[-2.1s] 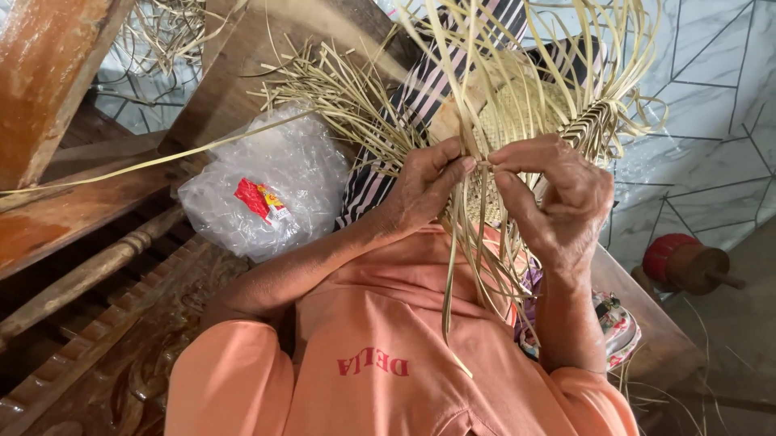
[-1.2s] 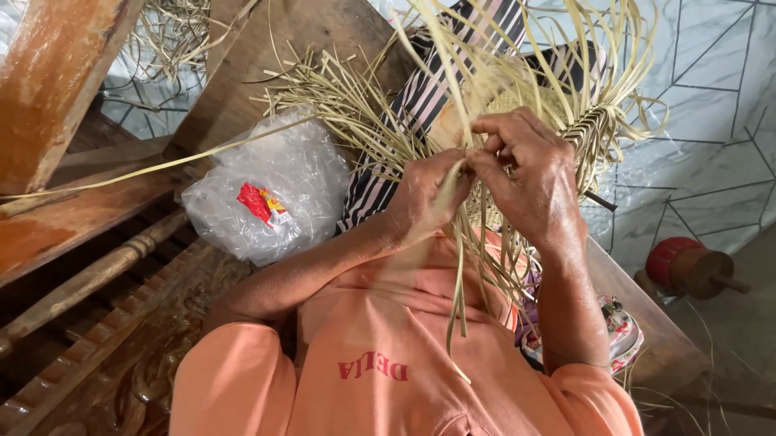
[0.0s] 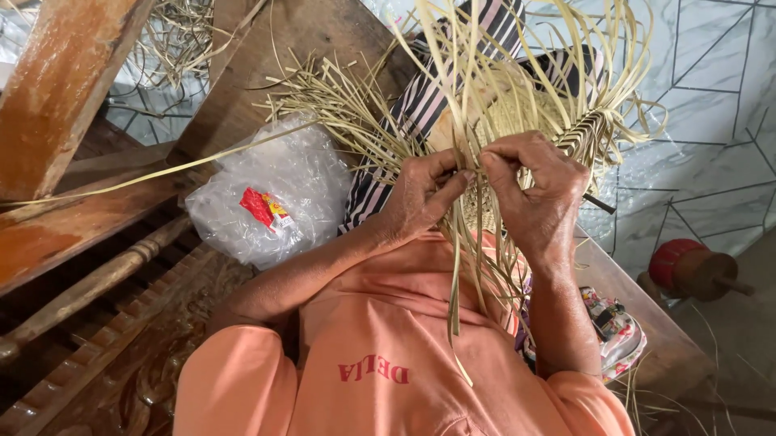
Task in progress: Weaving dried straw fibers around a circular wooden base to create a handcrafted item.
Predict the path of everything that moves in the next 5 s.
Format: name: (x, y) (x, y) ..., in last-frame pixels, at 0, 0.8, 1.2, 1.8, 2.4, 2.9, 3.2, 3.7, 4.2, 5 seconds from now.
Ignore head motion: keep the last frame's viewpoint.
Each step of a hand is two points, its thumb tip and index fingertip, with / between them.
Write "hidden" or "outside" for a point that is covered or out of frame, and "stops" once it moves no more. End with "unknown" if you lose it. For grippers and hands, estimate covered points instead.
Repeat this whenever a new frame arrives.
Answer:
left hand: (467, 176)/(468, 187) (471, 174)/(473, 184) (466, 172)/(472, 184) (468, 171)/(474, 182) (467, 174)/(460, 185) (467, 170)/(471, 178) (473, 169)/(475, 173) (472, 171)/(471, 177) (475, 167)/(474, 170) (482, 171)/(486, 173)
right hand: (487, 149)/(484, 153) (480, 139)/(476, 140) (468, 153)/(472, 159) (467, 148)/(474, 162) (491, 162)/(492, 167) (490, 246)/(498, 247) (493, 245)/(501, 246) (485, 210)/(487, 212) (487, 219)/(482, 214) (496, 162)/(486, 157)

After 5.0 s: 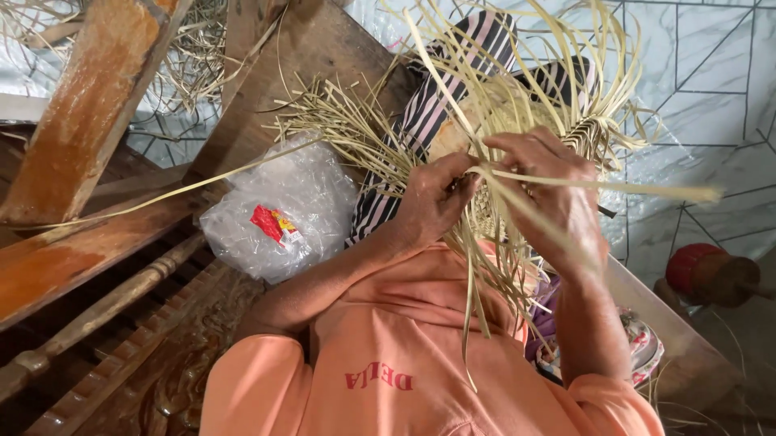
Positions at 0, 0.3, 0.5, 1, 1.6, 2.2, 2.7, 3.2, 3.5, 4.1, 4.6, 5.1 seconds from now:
left hand: (478, 175)/(482, 176) (473, 179)/(481, 176) (480, 183)/(483, 178) (473, 175)/(472, 159) (475, 177)/(477, 163) (477, 183)/(483, 169) (472, 177)/(480, 180) (474, 172)/(474, 187) (473, 172)/(473, 186) (480, 169)/(481, 179) (483, 170)/(475, 172) (481, 170)/(475, 173)
right hand: (488, 166)/(478, 160) (474, 167)/(476, 159) (476, 170)/(480, 164) (503, 158)/(508, 166) (519, 148)/(522, 162) (477, 164)/(474, 164) (468, 157)/(484, 166) (508, 202)/(504, 208) (485, 239)/(480, 234) (486, 212)/(491, 205) (495, 207)/(498, 209) (490, 204)/(486, 209)

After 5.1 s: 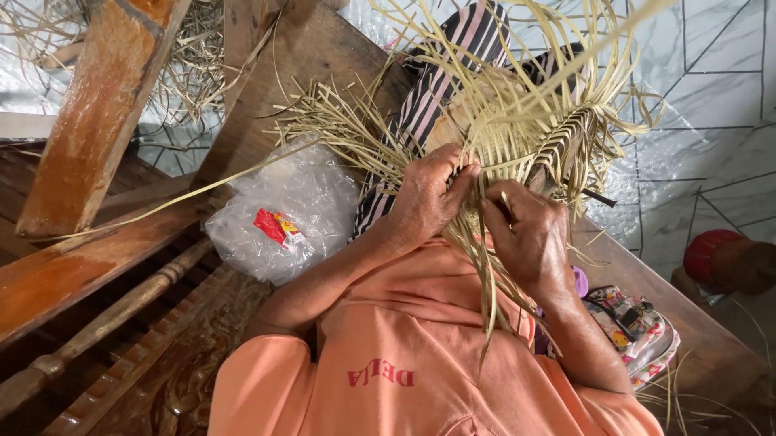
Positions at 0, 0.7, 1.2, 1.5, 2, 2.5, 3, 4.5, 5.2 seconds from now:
woven straw piece on round wooden form: (508, 150) (508, 154) (508, 153) (509, 152) (510, 150) (511, 150) (514, 154) (522, 159) (495, 161)
left hand: (477, 166)/(472, 170) (480, 168)/(481, 171) (477, 166)/(483, 172) (485, 170)/(477, 180) (483, 165)/(470, 178) (480, 170)/(473, 179) (488, 167)/(489, 169) (482, 167)/(484, 163) (477, 161)/(492, 148)
right hand: (487, 200)/(483, 205) (534, 189)/(540, 128) (495, 157)/(496, 161) (502, 217)/(493, 217) (487, 203)/(501, 204) (501, 210)/(497, 210) (590, 133)/(531, 141) (756, 111)/(711, 75) (494, 149)/(491, 136)

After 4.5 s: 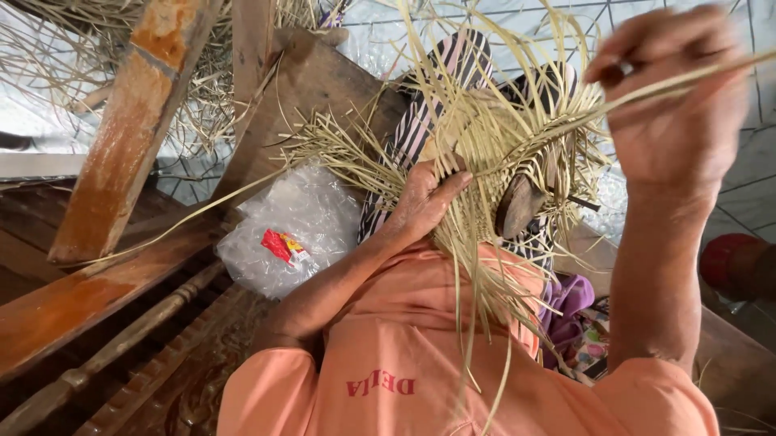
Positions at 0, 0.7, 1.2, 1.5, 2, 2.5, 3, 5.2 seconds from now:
woven straw piece on round wooden form: (497, 167) (480, 173) (495, 171) (494, 172) (501, 166) (510, 170) (509, 166) (517, 170)
left hand: (468, 179)/(471, 176) (465, 174)/(477, 162) (479, 174)/(477, 178) (481, 171)/(473, 180) (470, 164)/(474, 155) (490, 166)/(485, 176) (489, 167)/(490, 139) (515, 162)/(503, 161)
right hand: (671, 109)/(637, 82) (477, 162)/(474, 151) (488, 191)/(478, 181) (495, 158)/(485, 156) (502, 154)/(519, 158) (516, 156)/(517, 171) (509, 140)/(522, 143) (515, 141)/(528, 134)

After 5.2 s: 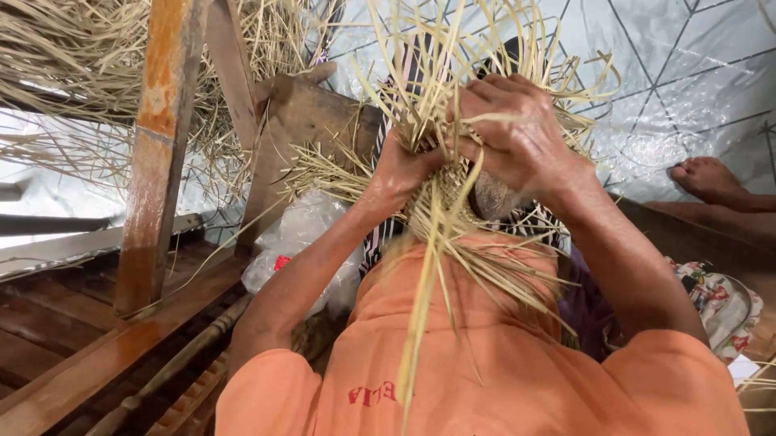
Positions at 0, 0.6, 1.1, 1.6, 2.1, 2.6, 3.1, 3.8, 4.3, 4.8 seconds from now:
left hand: (459, 151)/(449, 152) (457, 153)/(455, 147) (457, 154)/(460, 151) (453, 153)/(449, 139) (459, 152)/(455, 149) (469, 147)/(430, 128) (468, 157)/(425, 124) (473, 162)/(462, 141) (471, 158)/(460, 143) (461, 149)/(445, 125)
right hand: (450, 132)/(463, 121) (468, 167)/(479, 177) (453, 107)/(453, 114) (469, 136)/(481, 142) (472, 123)/(478, 115) (489, 170)/(491, 167) (493, 167)/(500, 164) (482, 92)/(478, 86) (474, 129)/(484, 129) (468, 150)/(477, 156)

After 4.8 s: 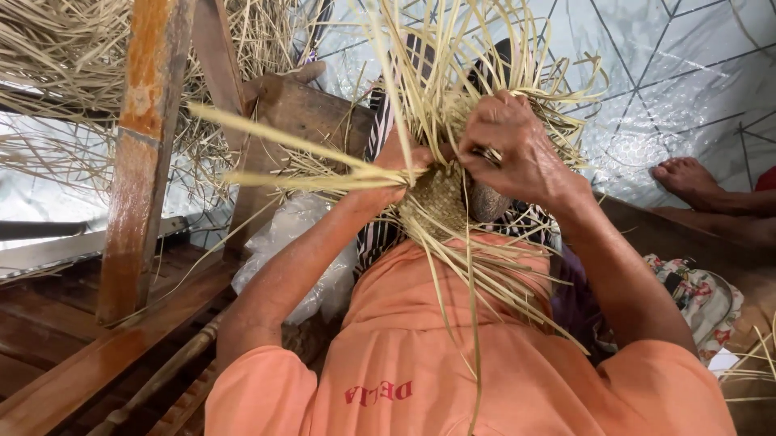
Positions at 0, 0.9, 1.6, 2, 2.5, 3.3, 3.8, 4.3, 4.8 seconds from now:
woven straw piece on round wooden form: (458, 160) (447, 159) (455, 160) (453, 163) (457, 164) (427, 166) (396, 160) (395, 182) (384, 194)
left hand: (454, 150)/(437, 126) (409, 129)/(401, 162) (423, 177)/(425, 183) (423, 177)/(423, 177) (428, 182)/(428, 173) (423, 179)/(390, 167) (388, 186)/(393, 197) (374, 187)/(392, 192) (260, 182)/(259, 182)
right hand: (461, 151)/(470, 157) (448, 260)/(440, 269) (418, 218)/(442, 144) (459, 138)/(480, 70) (502, 22)/(497, 11) (400, 223)/(397, 131) (396, 248)/(395, 188) (376, 249)/(382, 200) (410, 257)/(414, 195)

